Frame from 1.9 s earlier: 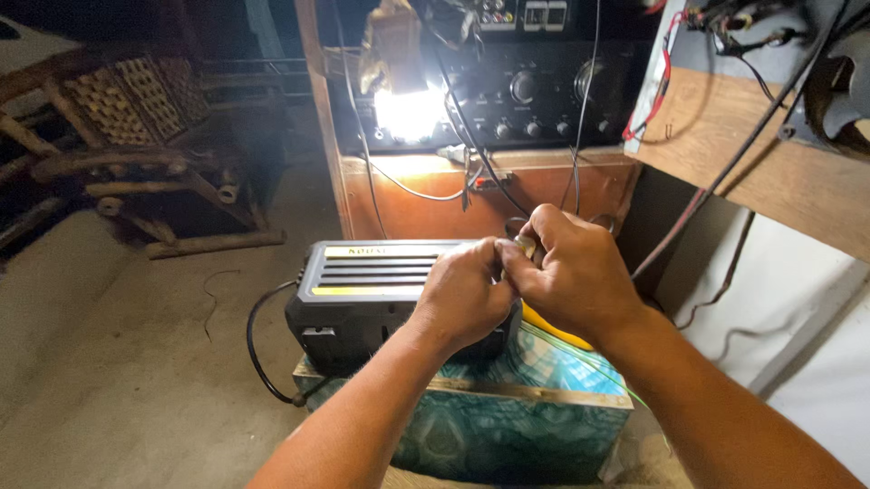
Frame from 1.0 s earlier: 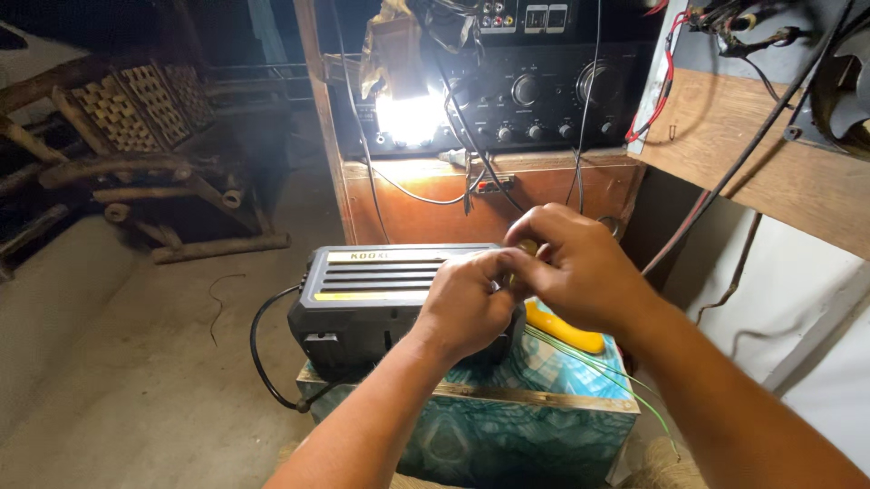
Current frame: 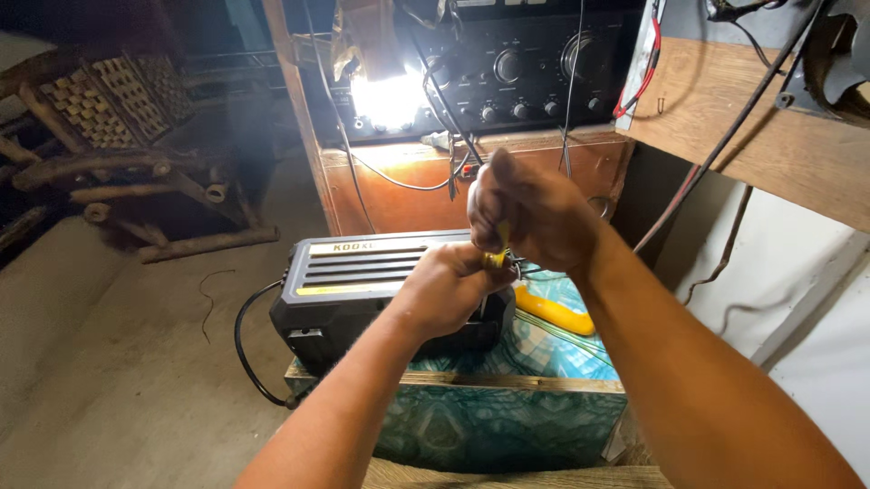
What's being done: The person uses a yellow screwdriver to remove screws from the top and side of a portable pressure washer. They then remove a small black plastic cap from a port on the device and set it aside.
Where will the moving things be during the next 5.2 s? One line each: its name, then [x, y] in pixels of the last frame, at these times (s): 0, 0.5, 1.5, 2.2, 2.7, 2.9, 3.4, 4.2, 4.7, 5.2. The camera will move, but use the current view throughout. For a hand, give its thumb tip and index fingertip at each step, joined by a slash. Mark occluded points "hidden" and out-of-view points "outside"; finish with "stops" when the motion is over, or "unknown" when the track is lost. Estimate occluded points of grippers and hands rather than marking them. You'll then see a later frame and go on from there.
yellow-handled screwdriver: [499, 250] hidden hidden [462, 241] [469, 248] [473, 251] [478, 281] [478, 299] [476, 301] [474, 272]
left hand: [513, 276]/[514, 270] [514, 260]/[514, 242] [500, 254]/[509, 243] [498, 263]/[498, 263] [492, 265]/[473, 233] [495, 259]/[464, 242] [517, 248]/[489, 255] [491, 280]/[488, 264] [477, 270]/[485, 269] [508, 219]/[466, 242]
right hand: [508, 145]/[500, 206] [445, 175]/[461, 221] [442, 170]/[454, 210] [483, 262]/[484, 241] [488, 269]/[489, 245] [489, 268]/[486, 244] [491, 274]/[487, 247] [492, 269]/[480, 248] [492, 267]/[477, 248] [487, 272]/[491, 246]

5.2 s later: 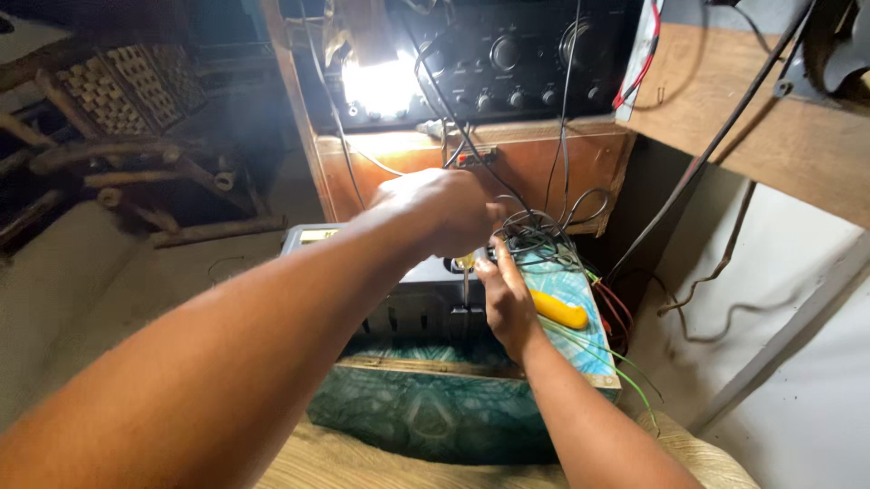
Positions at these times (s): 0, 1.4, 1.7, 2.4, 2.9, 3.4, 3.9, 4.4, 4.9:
yellow-handled screwdriver: [466, 264] [468, 269] [453, 264] [268, 258] [258, 263] [271, 268] [265, 269] [270, 263] [365, 257]
black and yellow portable pressure washer: [398, 295] [393, 293] [389, 293] [390, 285] [397, 278] [407, 277] stops
left hand: [501, 210]/[460, 233] [485, 238]/[479, 239] [453, 239]/[460, 237] [286, 254]/[302, 265] [297, 266]/[291, 256] [308, 271]/[303, 261] [304, 264]/[298, 253] [300, 255]/[284, 270] [361, 266]/[354, 244]
right hand: [485, 265]/[492, 239] [485, 258]/[483, 230] [481, 264]/[481, 238] [467, 235]/[449, 257] [483, 248]/[486, 215] [492, 248]/[486, 225] [494, 253]/[507, 211] [477, 255]/[502, 210] [479, 253]/[505, 215]

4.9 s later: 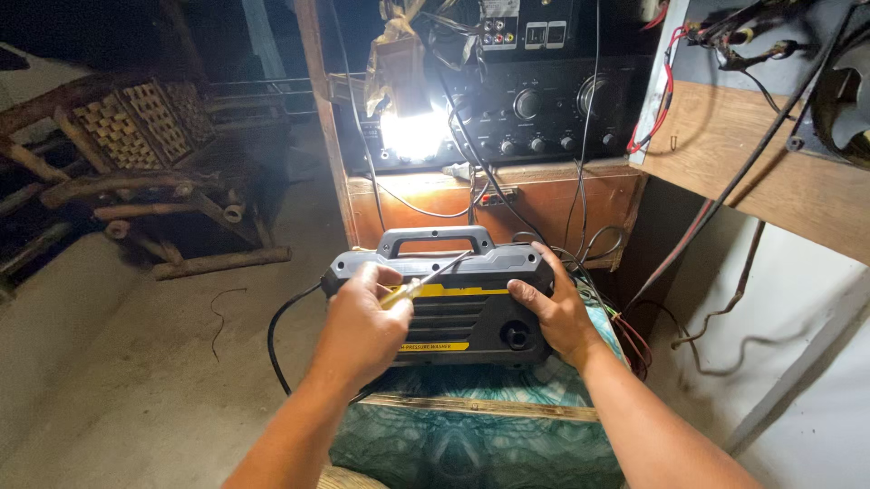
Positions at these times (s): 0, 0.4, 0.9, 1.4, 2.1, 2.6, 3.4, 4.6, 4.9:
yellow-handled screwdriver: [406, 289] [353, 217] [405, 219] [419, 219] [416, 219] [421, 217] [426, 217] [532, 292] hidden
left hand: [404, 299]/[395, 277] [359, 224]/[345, 202] [407, 228]/[398, 212] [421, 216]/[412, 211] [420, 215]/[410, 212] [421, 216]/[410, 212] [435, 216]/[429, 205] [540, 296]/[527, 281] [558, 313]/[553, 299]
right hand: [512, 285]/[531, 248] [513, 303]/[534, 244] [517, 325]/[531, 239] [529, 332]/[536, 249] [509, 323]/[520, 245] [511, 319]/[521, 249] [505, 306]/[513, 251] [512, 289]/[516, 244] [513, 289]/[516, 243]

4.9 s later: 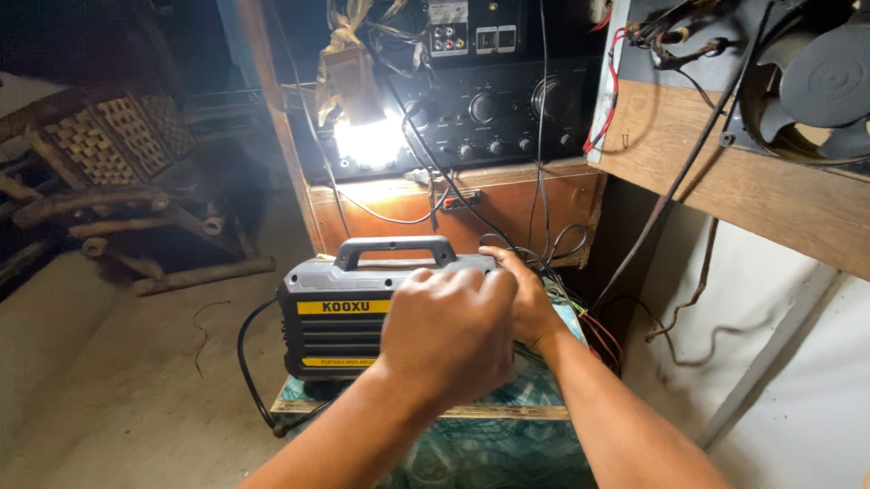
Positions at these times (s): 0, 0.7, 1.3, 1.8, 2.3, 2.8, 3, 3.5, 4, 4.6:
left hand: [500, 316]/[493, 302] [516, 312]/[491, 290] [499, 290]/[477, 273] [493, 292]/[472, 260] [487, 292]/[473, 261] [490, 304]/[480, 269] [485, 305]/[475, 264] [480, 308]/[480, 258] [478, 315]/[487, 262] [500, 280]/[463, 273]
right hand: [474, 294]/[477, 249] [486, 280]/[478, 251] [482, 277]/[474, 253] [474, 288]/[477, 249] [475, 288]/[477, 250] [475, 291]/[478, 251] [482, 298]/[485, 254] [477, 290]/[480, 250] [476, 296]/[480, 255] [476, 288]/[478, 254]

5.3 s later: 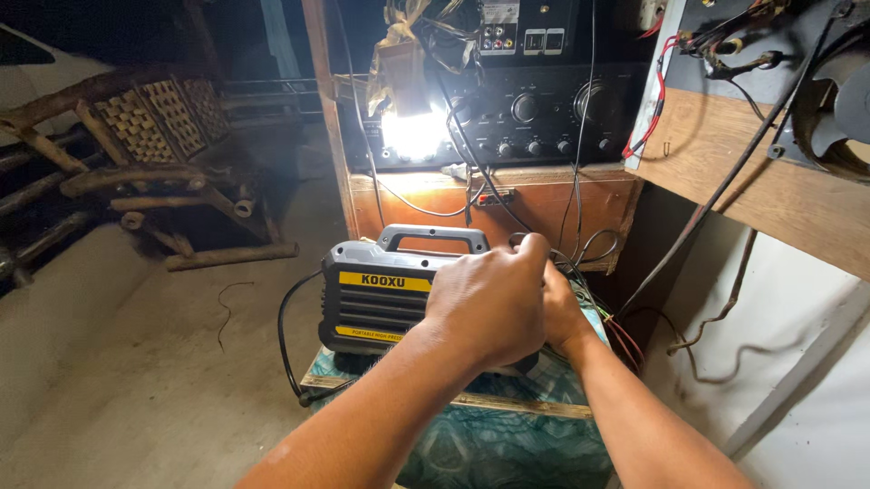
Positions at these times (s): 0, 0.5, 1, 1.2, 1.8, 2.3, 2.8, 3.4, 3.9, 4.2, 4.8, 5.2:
left hand: [527, 303]/[525, 264] [542, 278]/[521, 259] [538, 290]/[525, 262] [538, 293]/[526, 259] [537, 292]/[518, 267] [556, 307]/[531, 268] [543, 307]/[530, 265] [542, 296]/[522, 264] [532, 299]/[520, 264] [533, 312]/[542, 238] [538, 307]/[534, 218] [533, 305]/[535, 249]

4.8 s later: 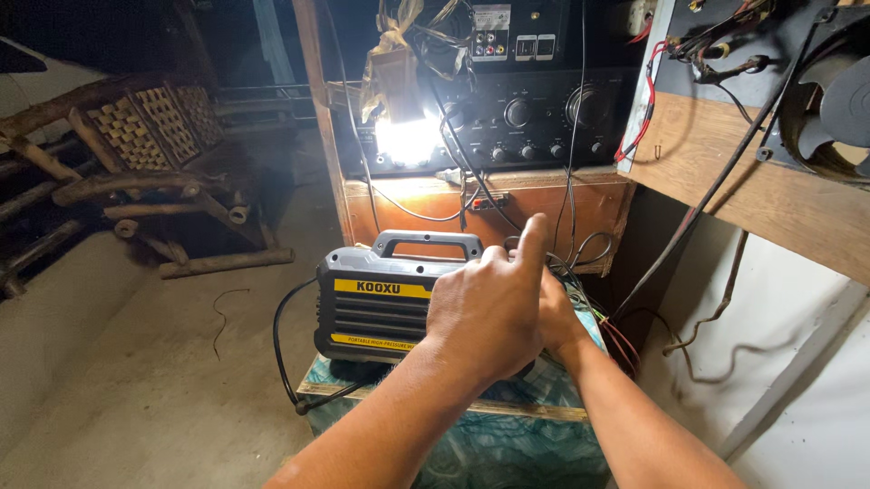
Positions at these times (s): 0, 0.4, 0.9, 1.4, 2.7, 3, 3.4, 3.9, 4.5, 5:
left hand: [532, 310]/[528, 222] [527, 308]/[529, 253] [528, 311]/[538, 254] [547, 283]/[504, 276] [529, 292]/[510, 263] [538, 295]/[508, 274] [535, 285]/[509, 271] [550, 274]/[514, 271] [556, 268]/[528, 274] [529, 307]/[516, 291]

